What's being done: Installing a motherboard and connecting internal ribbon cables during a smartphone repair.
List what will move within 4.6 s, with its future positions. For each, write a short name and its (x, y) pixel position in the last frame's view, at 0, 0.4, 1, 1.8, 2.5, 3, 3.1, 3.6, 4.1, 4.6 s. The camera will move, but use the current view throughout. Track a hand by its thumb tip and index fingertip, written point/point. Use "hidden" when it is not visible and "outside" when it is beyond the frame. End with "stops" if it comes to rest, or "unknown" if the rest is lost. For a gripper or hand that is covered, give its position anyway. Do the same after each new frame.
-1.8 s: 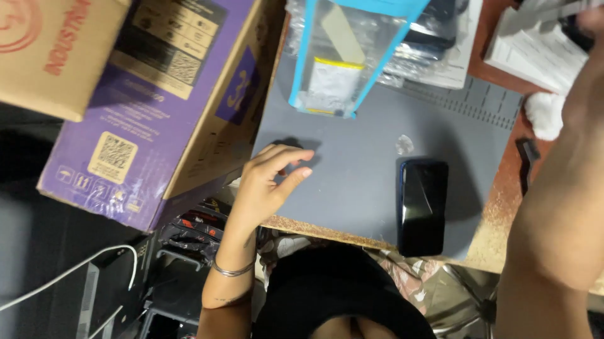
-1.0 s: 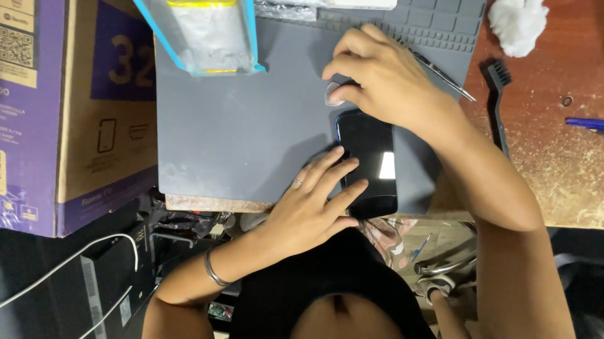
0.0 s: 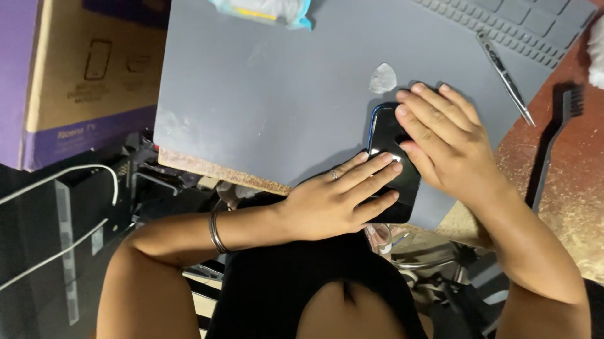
blue phone back housing: (374, 132) (376, 132) (365, 138) (370, 163) (374, 145) (381, 150) (378, 150) (367, 154) (374, 191) (411, 227)
phone display assembly: (394, 165) (397, 159) (393, 156) (425, 174) (423, 153) (402, 147) (404, 147) (394, 156) (412, 196) (422, 239)
left hand: (376, 207)/(395, 192) (371, 209)/(394, 191) (353, 187)/(344, 164) (325, 148)/(401, 129) (328, 161)/(393, 116) (343, 169)/(391, 121) (338, 167)/(390, 120) (354, 189)/(364, 121) (337, 216)/(376, 164) (392, 249)/(412, 203)
right hand: (401, 142)/(398, 110) (399, 147)/(395, 112) (348, 176)/(440, 142) (373, 211)/(470, 151) (359, 202)/(418, 145) (335, 200)/(391, 138) (336, 200)/(392, 144) (337, 208)/(371, 161) (368, 222)/(387, 207) (460, 232)/(436, 203)

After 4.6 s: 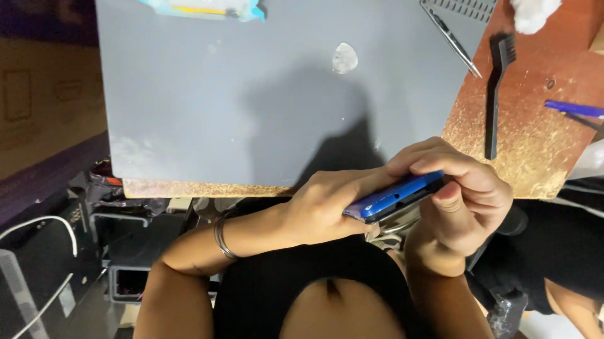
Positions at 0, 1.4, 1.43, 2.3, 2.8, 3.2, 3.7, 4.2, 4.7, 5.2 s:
blue phone back housing: (394, 196) (415, 220) (412, 218) (370, 133) (353, 139) (337, 140) (300, 122) (309, 120) (314, 98) (314, 98)
phone display assembly: (406, 204) (431, 227) (428, 226) (404, 140) (446, 134) (418, 120) (407, 117) (411, 116) (413, 111) (400, 119)
blue-green phone motherboard: hidden hidden hidden hidden (350, 106) (332, 106) (305, 87) (313, 87) (332, 79) (411, 104)
left hand: (382, 221)/(390, 173) (406, 212)/(414, 188) (401, 211)/(410, 184) (342, 123)/(370, 93) (314, 121)/(362, 103) (300, 123)/(339, 119) (273, 104)/(257, 62) (291, 111)/(297, 50) (326, 112)/(319, 54) (395, 151)/(404, 81)
right hand: (445, 190)/(413, 169) (460, 225)/(479, 199) (461, 212)/(476, 192) (385, 177)/(422, 116) (458, 160)/(417, 110) (439, 136)/(429, 93) (427, 123)/(446, 104) (428, 122)/(445, 107) (392, 140)/(416, 102) (389, 167)/(407, 139)

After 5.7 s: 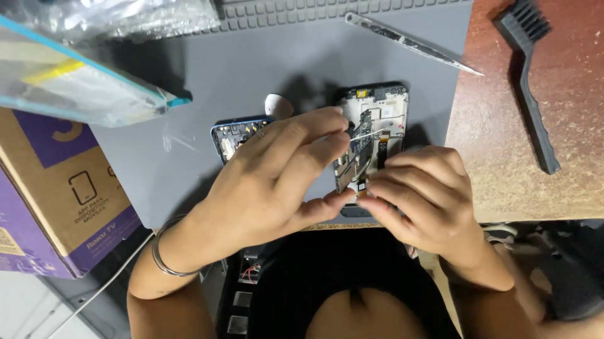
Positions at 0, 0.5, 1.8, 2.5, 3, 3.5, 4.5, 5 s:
blue-green phone motherboard: (354, 158) (384, 144) (361, 124) (375, 122) (374, 112) (376, 112) stops
left hand: (354, 185)/(337, 142) (401, 182)/(386, 115) (350, 159)/(338, 102) (361, 151)/(359, 104) (357, 136)/(354, 101) (354, 140)/(354, 100) (363, 132)/(356, 95) (368, 135)/(356, 95)
right hand: (357, 197)/(372, 188) (371, 191)/(430, 135) (455, 147)/(446, 78) (384, 145)/(393, 111) (385, 129)/(398, 94) (394, 120)/(395, 87) (397, 140)/(402, 97) (385, 143)/(407, 121)

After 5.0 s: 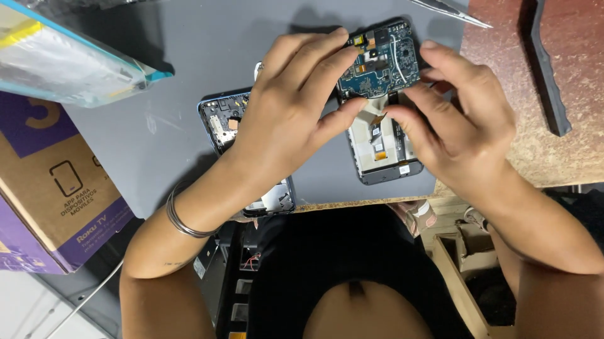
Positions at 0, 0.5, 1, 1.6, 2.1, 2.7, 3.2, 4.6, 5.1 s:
phone display assembly: (382, 113) (379, 110) (386, 106) (373, 96) (366, 97) (360, 102) (377, 110) (345, 108) (340, 98)
blue-green phone motherboard: (379, 66) (377, 64) (383, 59) (375, 47) (375, 48) (368, 49) (375, 54) (352, 90) (347, 81)
left hand: (367, 96)/(352, 49) (363, 92)/(350, 52) (355, 99)/(344, 55) (345, 97)/(392, 43) (333, 86)/(389, 42) (326, 72)/(389, 33) (330, 78)/(390, 44) (325, 103)/(331, 63) (330, 106)/(318, 61)
right hand: (386, 106)/(409, 78) (398, 100)/(397, 94) (407, 100)/(405, 94) (404, 80)/(408, 69) (399, 81)/(401, 71) (401, 77)/(395, 72) (395, 82)/(404, 82) (362, 137)/(371, 113) (372, 142)/(370, 113)

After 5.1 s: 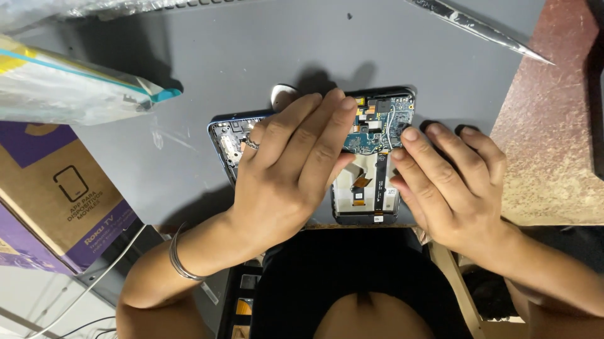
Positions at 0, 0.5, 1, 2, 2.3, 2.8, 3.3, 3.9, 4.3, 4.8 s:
phone display assembly: (372, 160) (369, 163) (377, 167) (390, 170) (388, 172) (366, 167) (355, 170) (347, 185) (342, 176) (346, 172)
blue-green phone motherboard: (377, 126) (375, 127) (380, 128) (386, 128) (385, 131) (364, 162) (353, 211) (350, 190) (346, 190) (246, 235)
left hand: (356, 149)/(347, 103) (349, 141)/(352, 100) (375, 148)/(371, 103) (374, 147)/(374, 100) (365, 139)/(388, 114) (333, 171)/(336, 156) (321, 233)/(332, 231) (328, 209)/(318, 202) (317, 236)/(326, 237) (254, 285)/(253, 274)
right hand: (396, 182)/(397, 150) (396, 177)/(394, 151) (394, 171)/(391, 148) (396, 175)/(396, 148) (391, 178)/(403, 148) (386, 177)/(406, 143) (391, 176)/(410, 148) (370, 217)/(398, 184) (356, 191)/(377, 174) (346, 220)/(362, 206)

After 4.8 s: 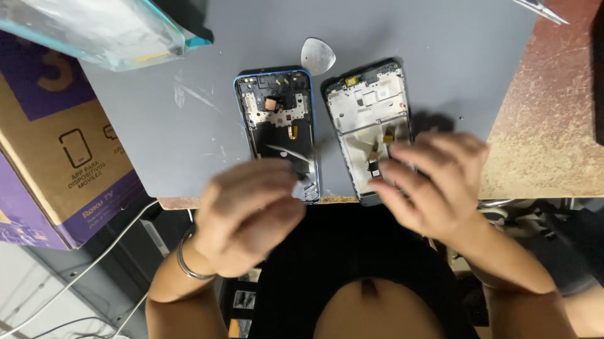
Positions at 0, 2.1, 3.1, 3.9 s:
phone display assembly: (370, 132) (427, 175) (410, 158) (415, 156)
blue-green phone motherboard: (288, 165) (252, 138) (452, 126) (437, 116)
left hand: (293, 217)/(295, 203) (229, 161)/(199, 156) (418, 110)/(441, 111) (403, 106)/(431, 105)
right hand: (368, 181)/(386, 164) (425, 251)/(440, 242) (406, 183)/(420, 169) (419, 169)/(457, 137)

